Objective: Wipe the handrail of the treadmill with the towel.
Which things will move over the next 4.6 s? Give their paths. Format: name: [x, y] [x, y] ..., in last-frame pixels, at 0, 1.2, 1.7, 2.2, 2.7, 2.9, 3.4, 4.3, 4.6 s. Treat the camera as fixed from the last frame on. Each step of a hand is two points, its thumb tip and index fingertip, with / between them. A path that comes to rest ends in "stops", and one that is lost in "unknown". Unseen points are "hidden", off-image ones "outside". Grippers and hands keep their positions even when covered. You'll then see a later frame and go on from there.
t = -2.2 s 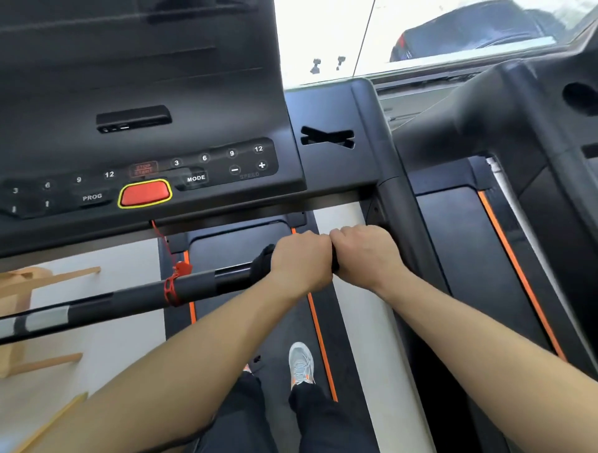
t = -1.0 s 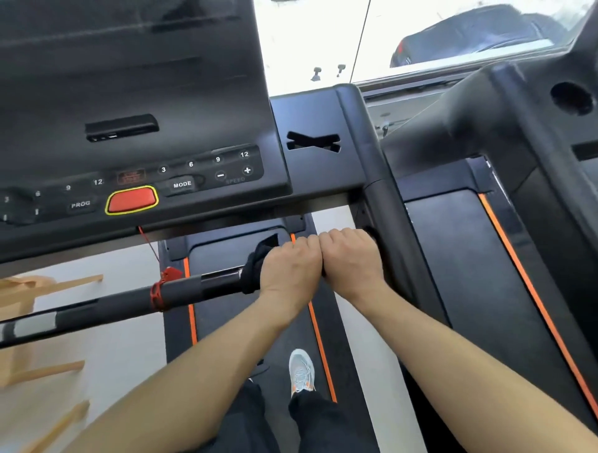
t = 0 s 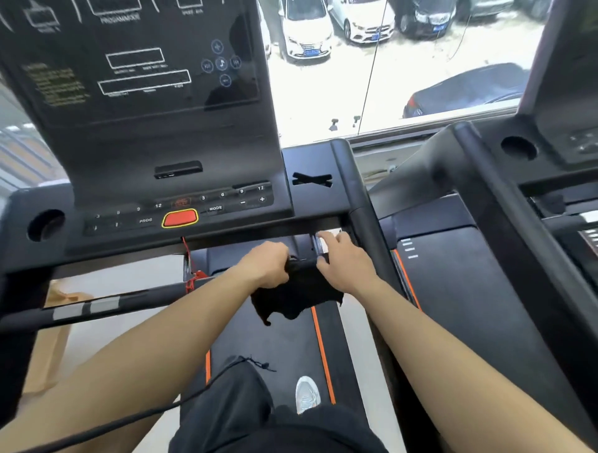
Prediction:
black towel: [297, 290] [329, 164] [327, 190] [330, 197] [347, 218] [365, 233] [368, 251] [386, 302] [380, 301]
left hand: [282, 273]/[285, 269] [330, 172]/[324, 157] [325, 145]/[319, 147] [327, 154]/[317, 138] [376, 238]/[360, 220] [367, 214]/[353, 229] [361, 213]/[353, 231] [377, 267]/[362, 272] [394, 303]/[364, 294]
right hand: [319, 257]/[320, 237] [337, 169]/[356, 154] [332, 139]/[336, 145] [334, 152]/[347, 136] [379, 232]/[363, 225] [374, 222]/[366, 217] [367, 205]/[355, 213] [399, 281]/[392, 276] [397, 274]/[386, 288]

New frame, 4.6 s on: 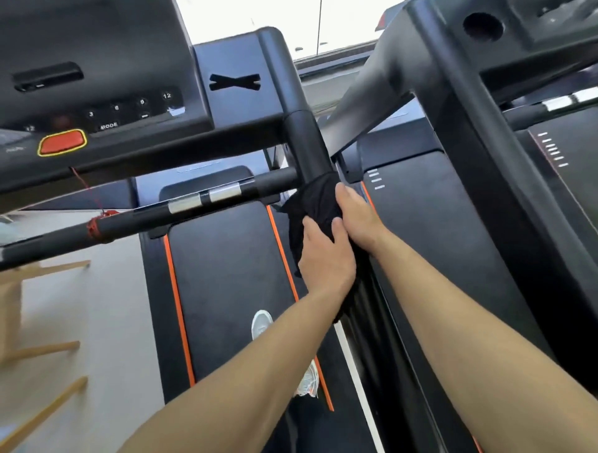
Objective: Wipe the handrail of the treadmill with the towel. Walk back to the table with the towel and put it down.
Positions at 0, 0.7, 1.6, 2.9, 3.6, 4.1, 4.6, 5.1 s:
black towel: [321, 219] [347, 261] [381, 352] [399, 409] [410, 410] [411, 411] outside outside
left hand: [335, 218]/[305, 215] [318, 183]/[300, 187] [364, 284]/[334, 265] [411, 443]/[392, 402] [393, 418]/[369, 376] [402, 411]/[370, 371] outside outside
right hand: [340, 186]/[328, 204] [328, 175]/[325, 189] [366, 287]/[350, 275] [437, 421]/[416, 392] [434, 425]/[409, 401] [423, 399]/[404, 402] outside/[410, 434] outside

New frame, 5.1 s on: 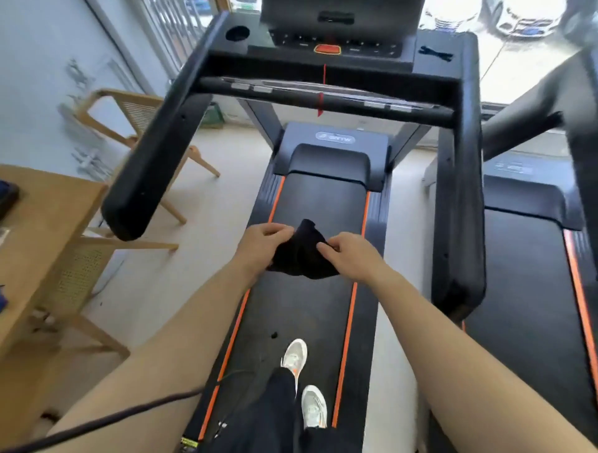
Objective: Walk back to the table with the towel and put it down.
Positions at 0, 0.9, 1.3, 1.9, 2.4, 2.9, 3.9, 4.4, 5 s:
black towel: [302, 253] outside outside outside outside outside outside [0, 270] [4, 268]
left hand: [293, 229]/[295, 234] outside outside outside outside outside outside [0, 283]/outside outside
right hand: [319, 246]/[336, 264] outside outside outside outside outside outside [15, 260]/[16, 265] [15, 261]/[10, 253]

